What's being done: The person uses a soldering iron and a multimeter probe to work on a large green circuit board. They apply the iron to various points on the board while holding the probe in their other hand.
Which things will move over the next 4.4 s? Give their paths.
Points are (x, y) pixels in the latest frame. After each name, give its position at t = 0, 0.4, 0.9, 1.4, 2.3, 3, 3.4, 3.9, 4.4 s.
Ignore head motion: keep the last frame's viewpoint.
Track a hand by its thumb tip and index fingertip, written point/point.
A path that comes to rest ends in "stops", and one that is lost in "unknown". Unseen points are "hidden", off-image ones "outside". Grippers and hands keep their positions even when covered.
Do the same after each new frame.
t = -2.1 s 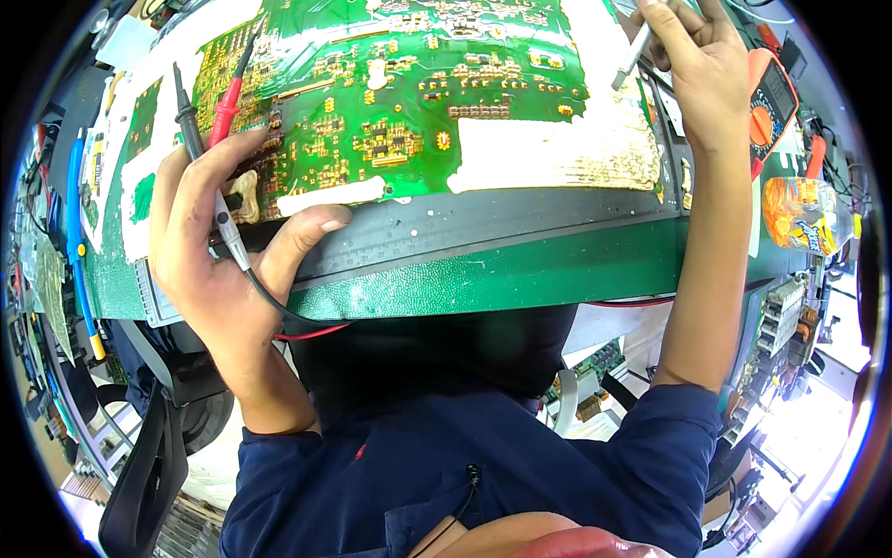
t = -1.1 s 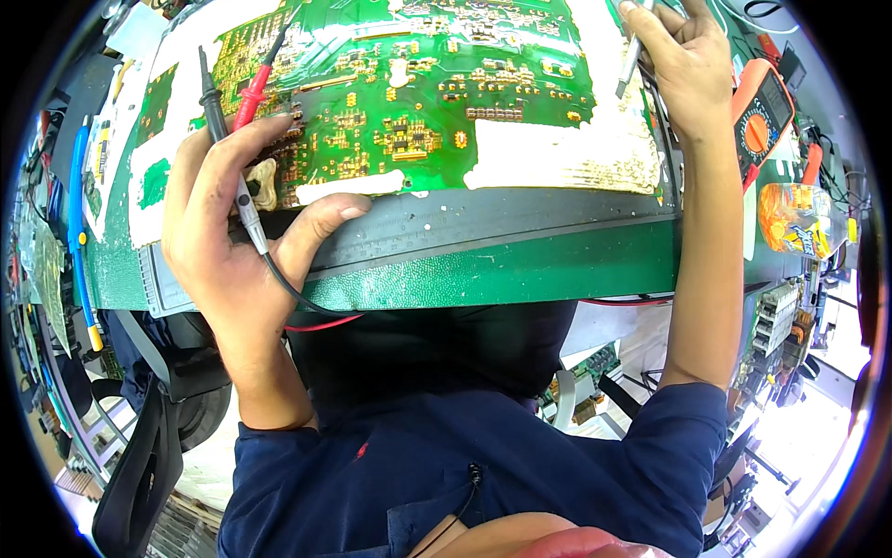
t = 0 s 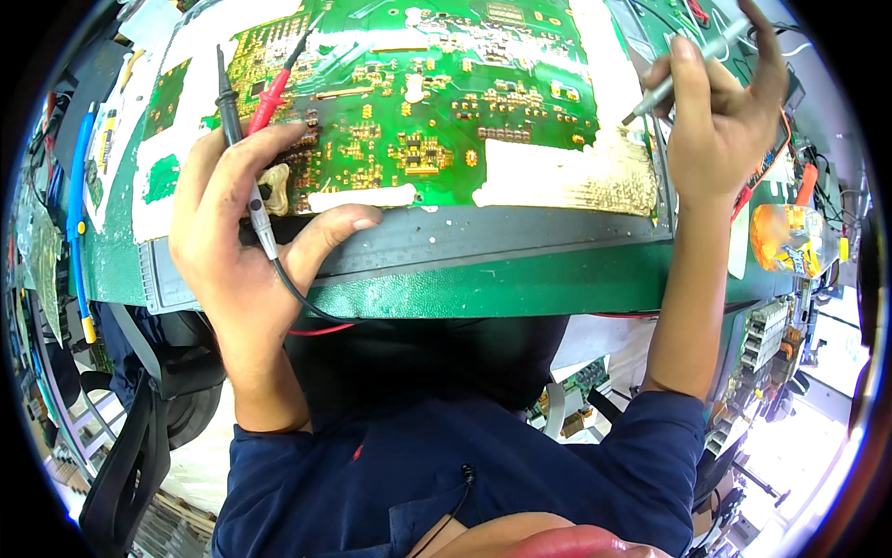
silver pen-shaped tool: (686, 73) (658, 70) (653, 64) (663, 63) (652, 68) (679, 69) (670, 70) (674, 96) (694, 150)
right hand: (686, 39)/(734, 3) (658, 32)/(680, 11) (652, 33)/(671, 7) (689, 20)/outside (653, 30)/(668, 2) (688, 24)/outside (673, 32)/(704, 3) (670, 77)/(689, 59) (696, 131)/(706, 129)

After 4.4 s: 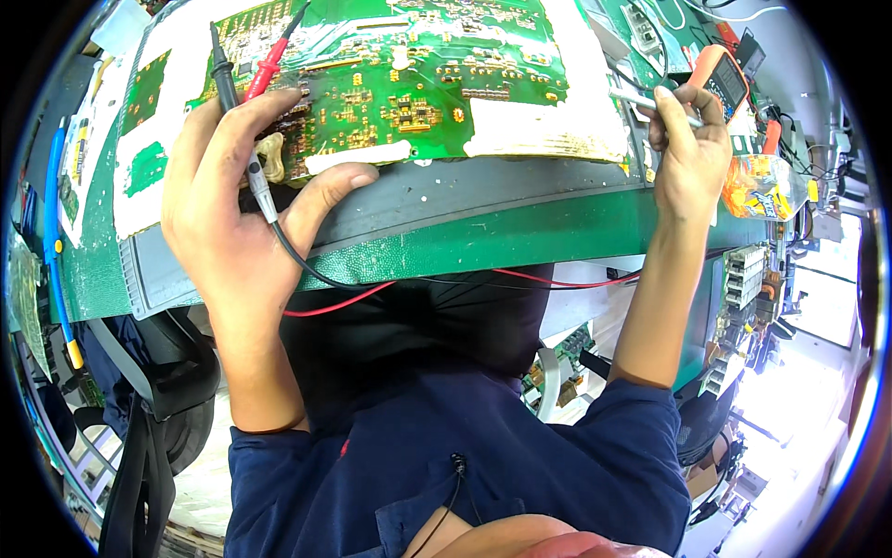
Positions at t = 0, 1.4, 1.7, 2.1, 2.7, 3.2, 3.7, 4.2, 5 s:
large green circuit board: (393, 73) (411, 71) (405, 75) (401, 81) (397, 86) (396, 88) (403, 80) (412, 69) (410, 69)
red and black multimeter probes: (234, 102) (218, 117) (215, 116) (212, 116) (212, 116) (206, 120) (211, 117) (221, 114) (223, 113)
silver pen-shaped tool: (656, 106) (642, 118) (642, 122) (648, 125) (646, 125) (642, 126) (646, 132) (645, 126) (651, 117)
left hand: (355, 166)/(288, 91) (358, 184)/(267, 103) (328, 180)/(260, 109) (346, 191)/(254, 115) (336, 187)/(246, 121) (325, 188)/(243, 118) (326, 185)/(259, 116) (348, 180)/(275, 107) (361, 183)/(283, 110)
right hand: (657, 88)/(666, 87) (667, 108)/(657, 96) (664, 111)/(655, 101) (665, 116)/(664, 108) (650, 117)/(653, 116) (647, 123)/(656, 112) (632, 127)/(651, 116) (628, 112)/(640, 110) (642, 107)/(640, 96)

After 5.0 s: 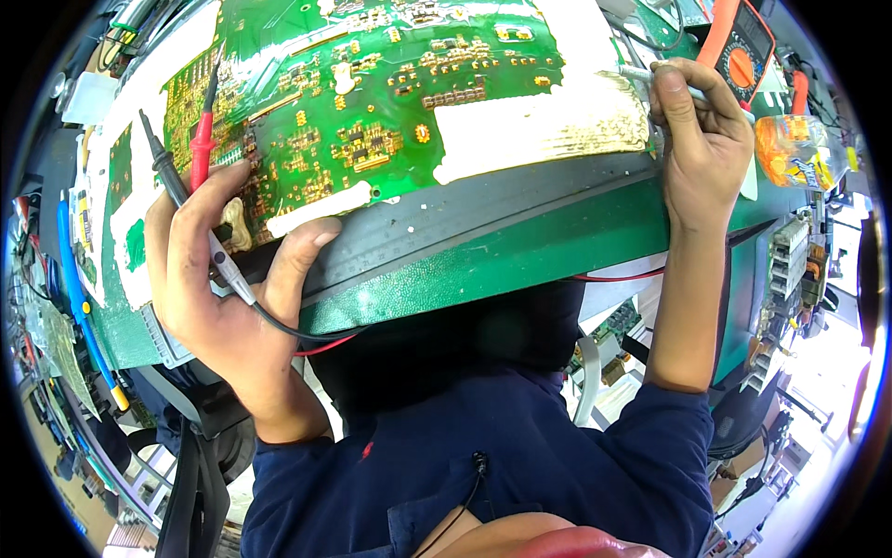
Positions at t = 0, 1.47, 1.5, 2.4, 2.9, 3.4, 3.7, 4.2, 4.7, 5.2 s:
silver pen-shaped tool: (675, 86) (695, 99) (697, 98) (671, 63) (673, 65) (682, 70) (692, 84) (684, 81) (674, 78) (665, 70)
left hand: (341, 222)/(241, 166) (317, 209)/(239, 160) (317, 209)/(240, 160) (331, 207)/(242, 160) (332, 209)/(242, 162) (328, 211)/(237, 165) (327, 214)/(234, 165) (330, 213)/(234, 168) (332, 213)/(239, 167) (321, 212)/(237, 167)
right hand: (662, 75)/(658, 61) (647, 72)/(653, 60) (646, 72)/(652, 60) (637, 43)/(628, 44) (637, 46)/(630, 45) (639, 47)/(640, 45) (632, 59)/(642, 53) (643, 66)/(646, 49) (649, 64)/(645, 52) (653, 51)/(643, 43)

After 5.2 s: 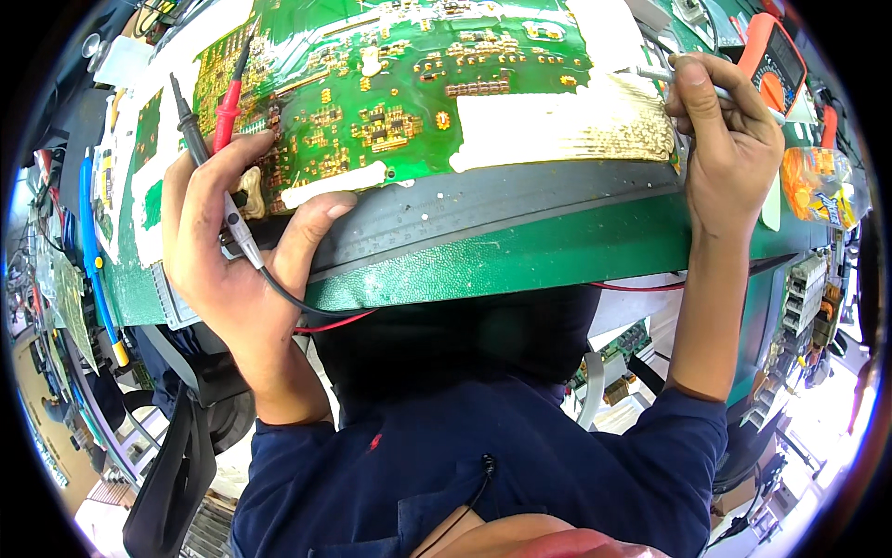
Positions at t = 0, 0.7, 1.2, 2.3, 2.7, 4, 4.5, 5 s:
large green circuit board: (390, 74) (391, 68) (389, 69) (389, 75) (386, 75) (374, 83) (369, 80) (361, 76)
red and black multimeter probes: (202, 151) (203, 149) (202, 153) (203, 152) (202, 153) (212, 145) (217, 143) (225, 143)
silver pen-shaped tool: (695, 85) (704, 88) (690, 86) (694, 92) (702, 88) (703, 125) (711, 112) (685, 89)
right hand: (684, 65)/(675, 57) (673, 74)/(675, 59) (671, 81)/(671, 67) (672, 82)/(678, 61) (667, 68)/(671, 49) (670, 95)/(673, 82) (686, 87)/(688, 71) (657, 83)/(693, 77)

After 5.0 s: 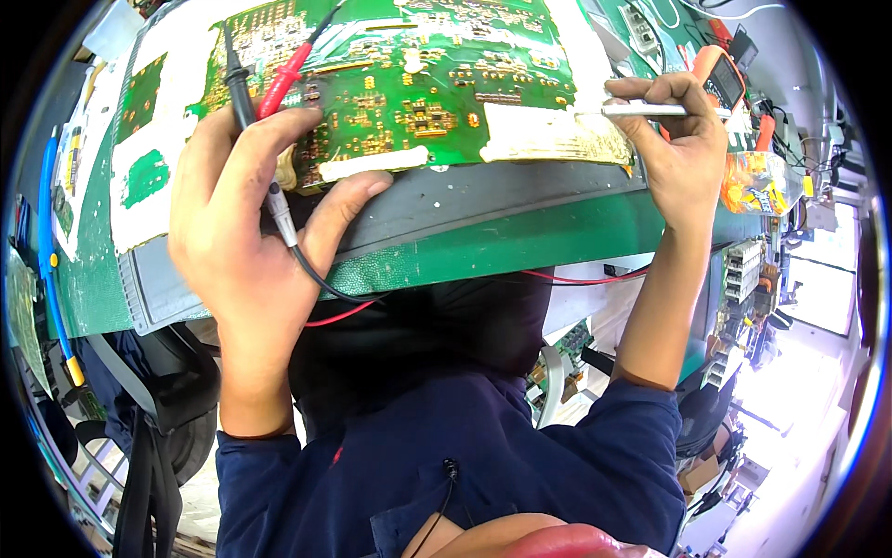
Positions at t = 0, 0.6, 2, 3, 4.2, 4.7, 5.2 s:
large green circuit board: (401, 73) (378, 80) (402, 77) (417, 83) (413, 83) (419, 82) (421, 80)
red and black multimeter probes: (249, 113) (261, 107) (254, 99) (223, 120) stops
silver pen-shaped tool: (641, 110) (640, 108) (675, 99) (656, 118) (652, 116) (649, 109) (667, 117)
left hand: (360, 174)/(307, 110) (367, 175)/(308, 111) (357, 165)/(305, 105) (335, 187)/(275, 122) (342, 187)/(273, 123) (335, 187)/(277, 120) (340, 182)/(281, 119)
right hand: (620, 105)/(648, 102) (604, 93)/(638, 106) (659, 108)/(678, 75) (635, 121)/(647, 100) (632, 111)/(647, 98) (630, 100)/(641, 88) (651, 106)/(664, 99)

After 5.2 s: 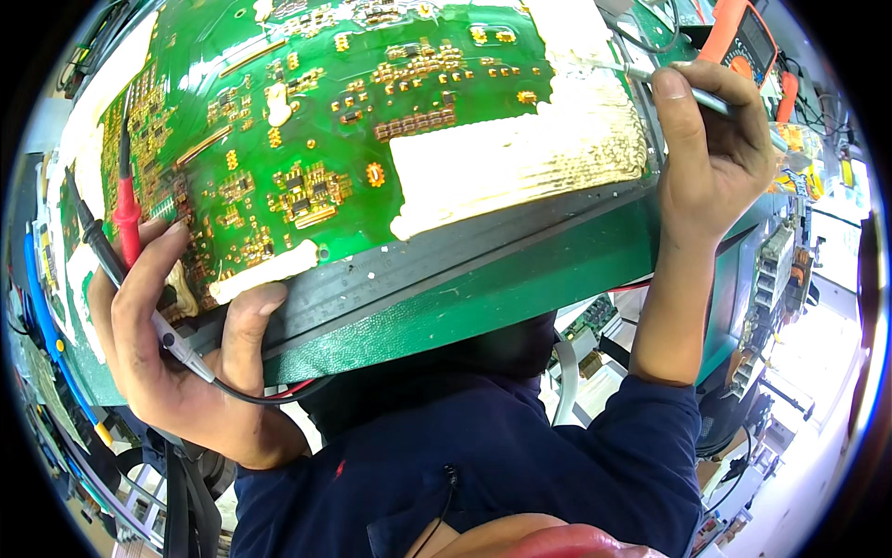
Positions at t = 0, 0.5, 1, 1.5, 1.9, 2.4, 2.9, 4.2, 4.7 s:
red and black multimeter probes: (111, 261) (112, 265) (112, 263) (112, 263) (113, 263) (118, 260) (123, 246) (116, 258) (118, 261)
silver pen-shaped tool: (693, 93) (694, 93) (692, 97) (695, 99) (691, 92) (695, 91) (697, 76) (691, 88) (674, 73)
right hand: (669, 79)/(686, 68) (669, 84)/(686, 72) (667, 88)/(686, 77) (672, 84)/(695, 83) (667, 81)/(688, 80) (660, 73)/(680, 75) (657, 67)/(673, 65) (649, 79)/(669, 72) (651, 68)/(654, 42)

